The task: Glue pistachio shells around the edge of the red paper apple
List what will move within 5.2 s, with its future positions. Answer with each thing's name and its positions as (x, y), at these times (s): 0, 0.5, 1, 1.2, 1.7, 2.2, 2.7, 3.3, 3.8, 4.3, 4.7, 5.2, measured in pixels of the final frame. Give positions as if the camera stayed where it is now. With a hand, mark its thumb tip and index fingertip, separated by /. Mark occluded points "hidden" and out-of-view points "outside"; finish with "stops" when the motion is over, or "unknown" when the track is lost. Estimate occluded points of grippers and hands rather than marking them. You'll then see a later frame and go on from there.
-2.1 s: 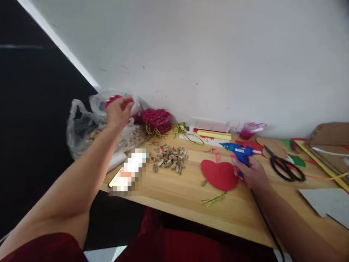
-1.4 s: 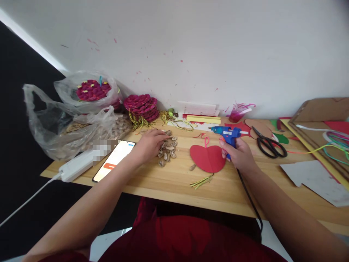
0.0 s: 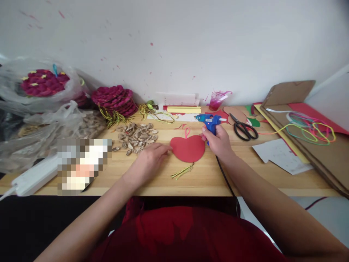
blue hot glue gun: (210, 122) (209, 122) (207, 122) (209, 122) (212, 121) (203, 127) (202, 128) (214, 128) (213, 131) stops
pistachio shell: (170, 151) (163, 157) (162, 152) (174, 144) (179, 134) (193, 139) (193, 142) (179, 122) stops
left hand: (167, 153)/(173, 149) (160, 155)/(165, 156) (160, 150)/(162, 153) (170, 142)/(171, 144) (179, 135)/(179, 135) (194, 142)/(191, 142) (194, 144)/(191, 144) (178, 123)/(177, 124) stops
right hand: (202, 127)/(205, 129) (200, 128)/(203, 128) (199, 129)/(202, 129) (200, 128)/(203, 129) (206, 126)/(204, 130) (188, 143)/(195, 138) (190, 145)/(194, 135) (212, 136)/(205, 139) (208, 137)/(202, 139) (207, 137)/(204, 144) (206, 136)/(206, 147) (206, 137)/(206, 147)

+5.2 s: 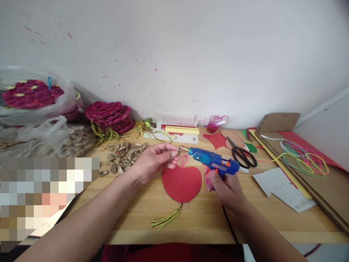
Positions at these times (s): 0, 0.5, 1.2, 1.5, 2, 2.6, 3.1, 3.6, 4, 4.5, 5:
blue hot glue gun: (215, 162) (215, 161) (213, 161) (213, 165) (212, 166) (212, 165) (212, 165) (205, 156) (202, 156) stops
pistachio shell: (179, 150) (179, 150) (179, 150) (176, 148) (176, 148) (176, 148) (175, 148) (180, 165) hidden hidden hidden
left hand: (179, 153)/(177, 152) (179, 152)/(176, 152) (178, 152)/(176, 152) (175, 149)/(173, 147) (175, 150)/(174, 147) (174, 149)/(173, 147) (174, 149)/(173, 147) (176, 163)/(180, 165) (177, 170)/(181, 172) (175, 171)/(177, 174) (175, 171)/(176, 172)
right hand: (208, 169)/(208, 178) (209, 169)/(208, 179) (208, 168)/(209, 181) (208, 173)/(202, 177) (207, 173)/(207, 185) (207, 173)/(209, 186) (207, 170)/(208, 183) (202, 157)/(199, 165) (197, 157)/(196, 164) stops

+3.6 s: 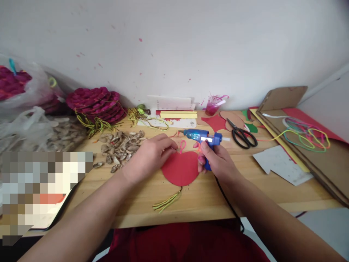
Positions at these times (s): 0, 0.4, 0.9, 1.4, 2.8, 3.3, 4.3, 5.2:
left hand: (173, 148)/(178, 151) (175, 155)/(179, 157) (173, 157)/(175, 159) (173, 156)/(175, 158) (173, 150)/(176, 153) (172, 150)/(176, 154) (174, 165)/(179, 161) (175, 165)/(177, 161)
right hand: (201, 140)/(197, 149) (195, 140)/(194, 148) (194, 141)/(193, 149) (194, 141)/(194, 148) (193, 142)/(195, 150) (193, 142)/(193, 148) (194, 140)/(196, 149) (194, 140)/(192, 144)

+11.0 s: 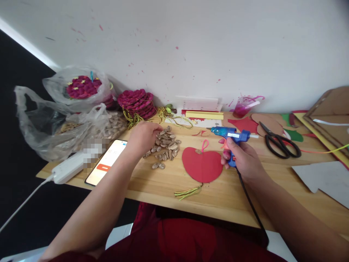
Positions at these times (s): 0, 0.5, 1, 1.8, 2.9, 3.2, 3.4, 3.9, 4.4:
pistachio shell: hidden (171, 134) (186, 135) (190, 142) stops
left hand: (157, 131)/(163, 130) (165, 131)/(172, 133) (182, 134)/(185, 135) (189, 135)/(186, 139) (155, 125)/(161, 126) (168, 130)/(171, 130) (162, 127)/(164, 128) (163, 130)/(164, 130) (156, 140)/(161, 138)

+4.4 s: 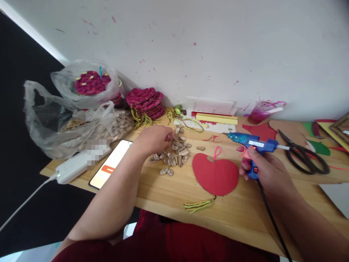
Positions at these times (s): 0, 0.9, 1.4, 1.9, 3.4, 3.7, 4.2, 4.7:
blue hot glue gun: (255, 145) (254, 145) (254, 145) (253, 145) (252, 145) (252, 146) (253, 146) (268, 148)
pistachio shell: hidden hidden hidden hidden hidden hidden (161, 129) (191, 118)
left hand: (165, 143)/(170, 141) (175, 135)/(174, 137) (174, 131)/(175, 132) (102, 65)/(100, 74) (150, 130)/(152, 130) (156, 131)/(154, 132) (156, 132)/(158, 133) (192, 120)/(184, 128)
right hand: (245, 146)/(242, 154) (246, 146)/(244, 156) (246, 146)/(242, 153) (243, 147)/(239, 152) (242, 147)/(241, 153) (243, 146)/(241, 154) (245, 147)/(238, 152) (259, 151)/(246, 153)

